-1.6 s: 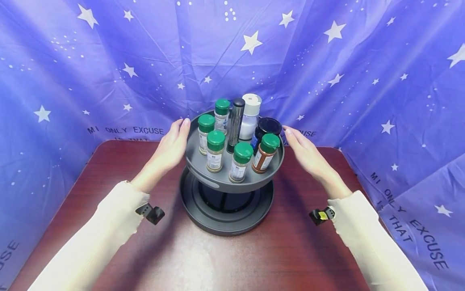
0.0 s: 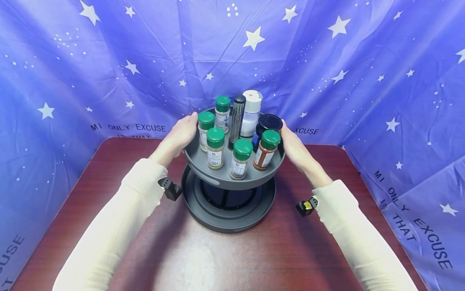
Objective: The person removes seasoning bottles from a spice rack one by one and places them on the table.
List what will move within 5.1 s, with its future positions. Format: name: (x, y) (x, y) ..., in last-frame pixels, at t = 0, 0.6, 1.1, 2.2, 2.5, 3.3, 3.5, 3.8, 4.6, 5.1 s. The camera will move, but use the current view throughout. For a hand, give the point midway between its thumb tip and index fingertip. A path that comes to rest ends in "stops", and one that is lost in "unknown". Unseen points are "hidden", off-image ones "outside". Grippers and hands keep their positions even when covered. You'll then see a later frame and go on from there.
clear salt bottle with white cap: (250, 113) (250, 113) (250, 113) (250, 113) (250, 113) (250, 113) (248, 116) (248, 118) (250, 114) (258, 108)
right hand: (284, 120) (281, 119) (282, 121) (269, 97) (261, 94) (245, 103) (246, 105) (247, 104) (252, 98) (265, 88)

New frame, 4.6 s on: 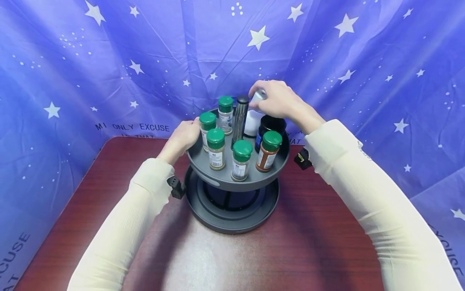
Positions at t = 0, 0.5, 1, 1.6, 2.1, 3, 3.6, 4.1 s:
clear salt bottle with white cap: (254, 114) (262, 109) (269, 102) (281, 94) (295, 97) (311, 121) (315, 133) (315, 144)
right hand: (256, 98) (269, 88) (276, 79) (289, 72) (304, 74) (313, 106) (319, 121) (320, 134)

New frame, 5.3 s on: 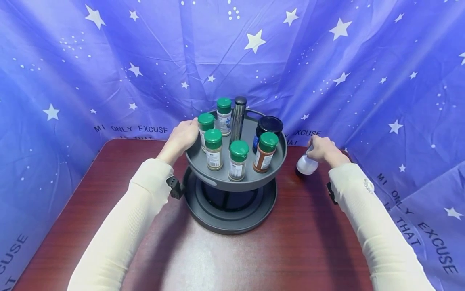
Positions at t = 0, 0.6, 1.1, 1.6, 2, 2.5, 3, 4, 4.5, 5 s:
right hand: (317, 151) (315, 155) (313, 158) (314, 160) (312, 151) (321, 138) (327, 126) (324, 99) (313, 98) (292, 105)

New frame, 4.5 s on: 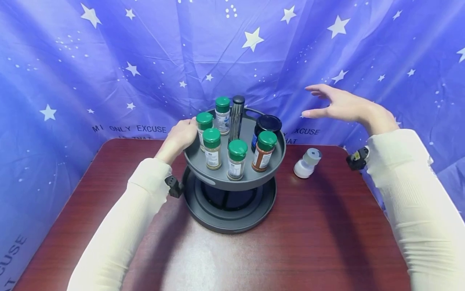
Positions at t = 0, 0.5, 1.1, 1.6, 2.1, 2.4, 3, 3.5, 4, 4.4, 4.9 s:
dark jar with black lid and blue label: (265, 129) (265, 129) (265, 129) (265, 129) (263, 131) (263, 131) (264, 131) (265, 130) (268, 126) (276, 118) (287, 113)
right hand: (311, 97) (290, 104) (273, 120) (267, 131) (263, 139) (266, 140) (269, 137) (268, 133) (270, 127) (276, 118) (285, 109)

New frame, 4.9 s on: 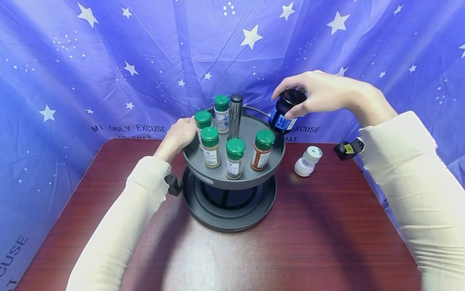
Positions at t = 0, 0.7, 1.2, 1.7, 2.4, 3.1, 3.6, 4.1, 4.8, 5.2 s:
dark jar with black lid and blue label: (287, 112) (300, 108) (311, 108) (320, 108) (332, 112) (339, 122) (339, 132) (336, 141) (334, 150) (331, 156)
right hand: (284, 108) (300, 102) (313, 102) (320, 102) (333, 105) (344, 115) (346, 126) (343, 136) (339, 146) (337, 151)

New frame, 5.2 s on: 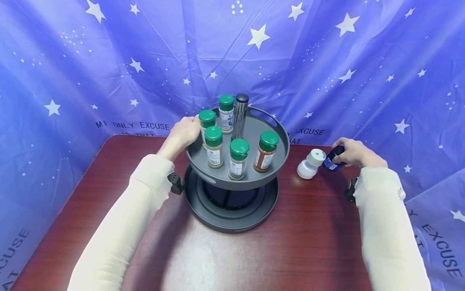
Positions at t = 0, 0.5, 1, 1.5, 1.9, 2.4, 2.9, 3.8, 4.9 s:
dark jar with black lid and blue label: (336, 159) (331, 166) stops
right hand: (342, 155) (337, 162) (334, 167) (334, 165) (333, 163) (332, 163) (334, 163) (334, 141) (328, 123)

